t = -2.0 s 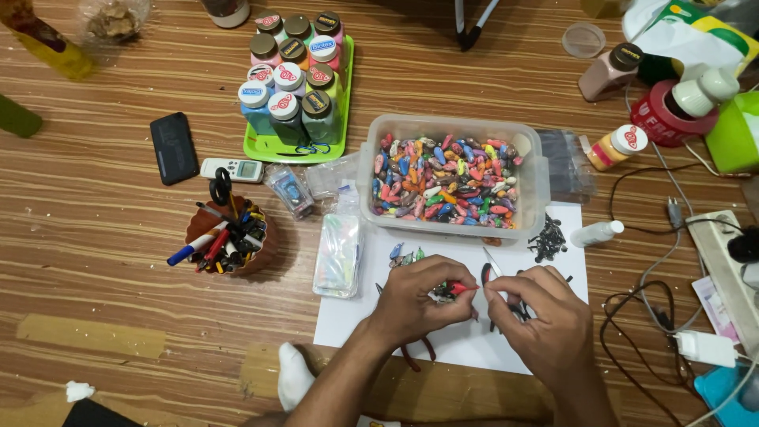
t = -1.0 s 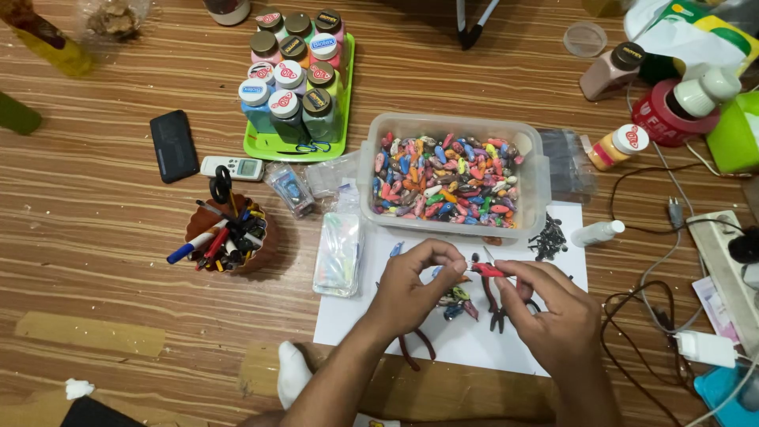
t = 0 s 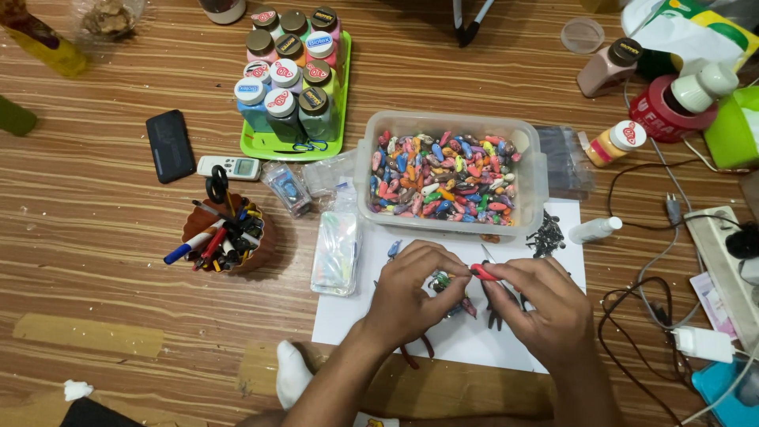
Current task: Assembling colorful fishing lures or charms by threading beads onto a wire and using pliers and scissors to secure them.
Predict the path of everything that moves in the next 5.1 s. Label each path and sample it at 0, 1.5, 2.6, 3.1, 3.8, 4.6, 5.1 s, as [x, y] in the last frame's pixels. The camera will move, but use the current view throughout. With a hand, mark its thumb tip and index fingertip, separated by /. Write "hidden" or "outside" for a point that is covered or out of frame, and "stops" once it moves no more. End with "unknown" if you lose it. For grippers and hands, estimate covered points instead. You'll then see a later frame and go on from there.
red fishing lure body: [483, 273] [489, 275] [478, 268] [481, 267] [482, 275] [464, 266] [467, 267]
left hand: [464, 284]/[463, 276] [444, 273]/[460, 251] [460, 266]/[466, 262] [461, 267]/[465, 262] [486, 289]/[472, 273] [458, 275]/[469, 256] [467, 269]/[470, 254]
right hand: [489, 286]/[491, 269] [490, 294]/[491, 272] [499, 275]/[497, 273] [509, 270]/[507, 265] [497, 276]/[492, 268] [504, 276]/[499, 272] [482, 285]/[476, 279]

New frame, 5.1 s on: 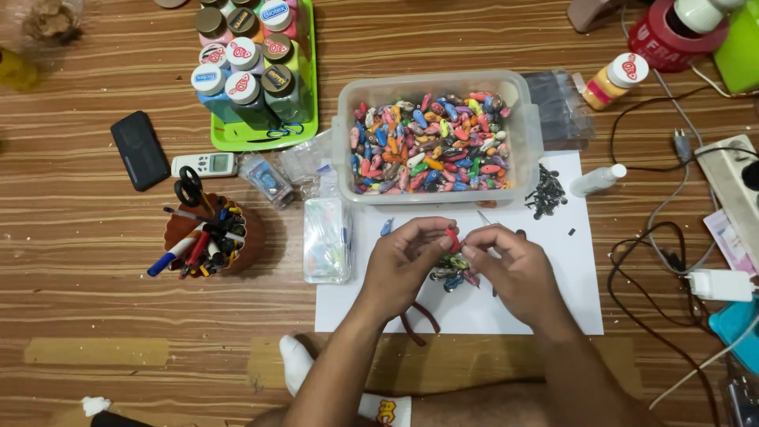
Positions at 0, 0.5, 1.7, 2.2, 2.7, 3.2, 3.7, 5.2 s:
red fishing lure body: [452, 240] [454, 247] [456, 258] [454, 257] [458, 256] [459, 260] [458, 260] [466, 255]
left hand: [451, 243]/[453, 226] [453, 249]/[452, 229] [447, 249]/[450, 245] [445, 253]/[447, 251] [452, 267]/[460, 244] [448, 272]/[460, 254] [450, 273]/[460, 255] [448, 251]/[462, 235]
right hand: [470, 256]/[464, 250] [467, 255]/[467, 247] [470, 258]/[463, 253] [464, 268]/[466, 251] [475, 268]/[477, 250] [478, 275]/[481, 259] [481, 275]/[482, 257] [475, 283]/[491, 269]

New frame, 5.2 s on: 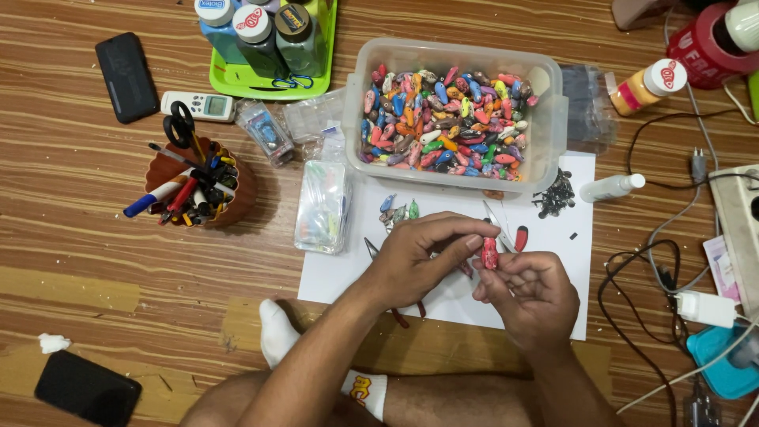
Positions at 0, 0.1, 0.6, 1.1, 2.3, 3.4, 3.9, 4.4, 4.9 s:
red fishing lure body: [489, 253] [489, 251] [488, 249] [484, 246] [479, 244] [463, 245] [457, 254] [450, 258] [451, 260]
left hand: [476, 247]/[494, 231] [474, 243]/[492, 232] [477, 246]/[489, 241] [476, 248]/[486, 229] [471, 247]/[477, 224] [468, 246]/[469, 219] [464, 246]/[459, 215] [461, 246]/[455, 213] [457, 248]/[455, 213]
right hand: [489, 281]/[509, 269] [488, 283]/[511, 270] [491, 284]/[515, 272] [494, 266]/[500, 253] [496, 252]/[487, 248] [477, 255]/[469, 252] [465, 260]/[467, 256] [468, 260]/[462, 261] [468, 265]/[459, 264]

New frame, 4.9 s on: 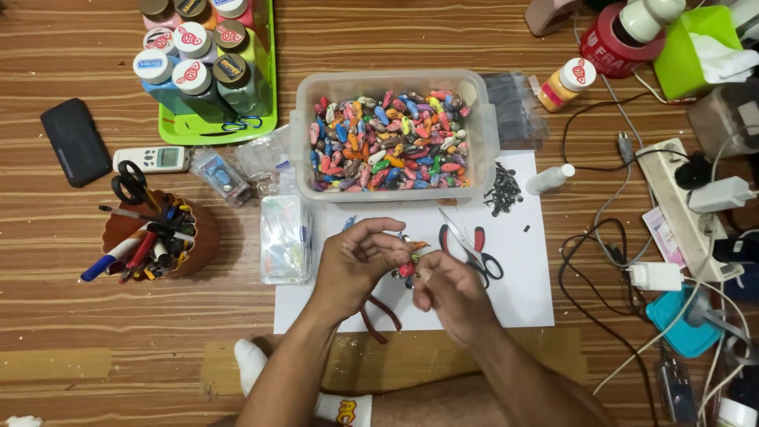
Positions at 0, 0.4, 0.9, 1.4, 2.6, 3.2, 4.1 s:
red fishing lure body: [407, 269] [406, 269] [405, 268] [405, 260] [410, 244] [403, 242] [409, 242]
left hand: [408, 257]/[402, 225] [400, 258]/[399, 227] [400, 258]/[399, 224] [401, 252]/[397, 228] [399, 250]/[402, 228] [394, 244]/[394, 221] [408, 254]/[407, 222]
right hand: [425, 271]/[418, 272] [421, 283]/[417, 278] [424, 276]/[418, 271] [416, 275]/[419, 268] [428, 265]/[430, 259] [427, 261]/[427, 261] [437, 265]/[437, 263]

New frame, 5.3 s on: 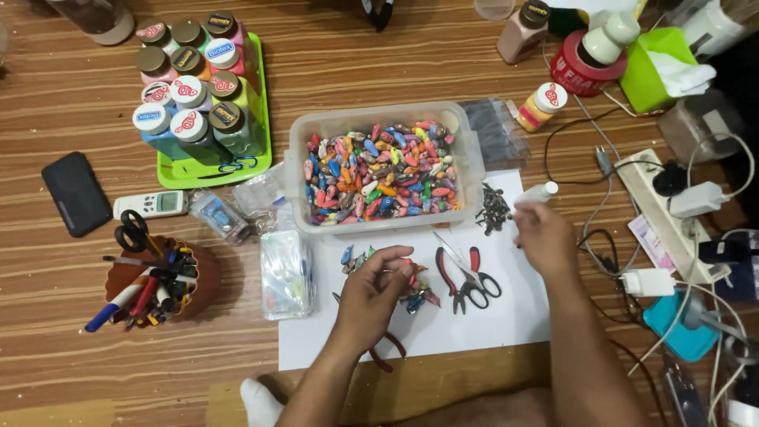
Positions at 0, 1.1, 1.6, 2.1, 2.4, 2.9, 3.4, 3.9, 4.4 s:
red fishing lure body: [410, 273] [409, 267] [406, 272] [389, 281] [386, 276] [379, 273] [380, 276] [381, 272] [386, 279]
thin threading wire: hidden hidden hidden hidden hidden hidden hidden [462, 257] [498, 258]
left hand: [410, 271]/[413, 252] [400, 266]/[413, 249] [391, 264]/[410, 250] [416, 274]/[421, 262] [415, 272]/[418, 260] [411, 270]/[405, 254] [412, 272]/[406, 256] stops
right hand: [518, 220]/[515, 211] [503, 234]/[509, 232] [505, 235]/[509, 234] [458, 254]/[455, 243] [430, 274]/[434, 259] [438, 273]/[440, 254] [464, 249]/[470, 240] [460, 255]/[456, 250] [503, 263]/[500, 254]

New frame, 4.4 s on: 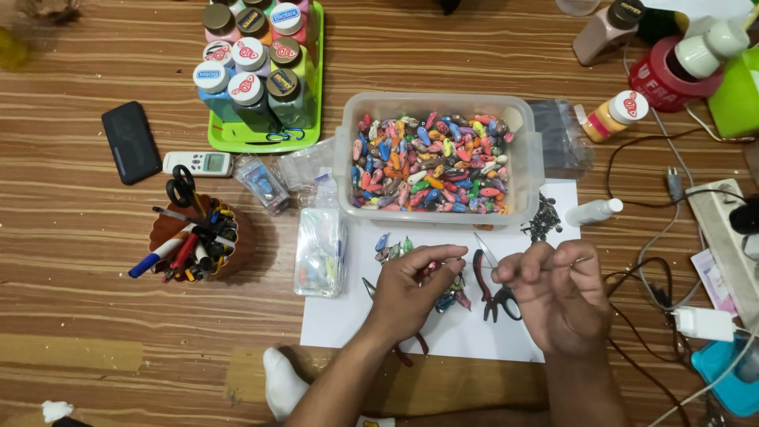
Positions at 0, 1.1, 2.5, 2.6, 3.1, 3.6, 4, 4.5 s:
red fishing lure body: [422, 272] [426, 266] [418, 248] [418, 248] [413, 245] [418, 239] [436, 248] [438, 248]
thin threading wire: [553, 267] [539, 269] [463, 268] [463, 269] [466, 266] [513, 252] [457, 261] [447, 272]
left hand: [458, 269]/[465, 253] [455, 266]/[462, 254] [456, 274]/[461, 280] [456, 274]/[462, 280] [456, 273]/[454, 267] [426, 249]/[427, 224] [426, 252]/[435, 226] [421, 247]/[433, 230]
right hand: [558, 273]/[557, 262] [555, 285]/[552, 270] [471, 283]/[468, 270] [472, 282]/[467, 268] [479, 276]/[472, 261] [551, 258]/[549, 252] [467, 280]/[469, 263] [455, 295]/[456, 278]

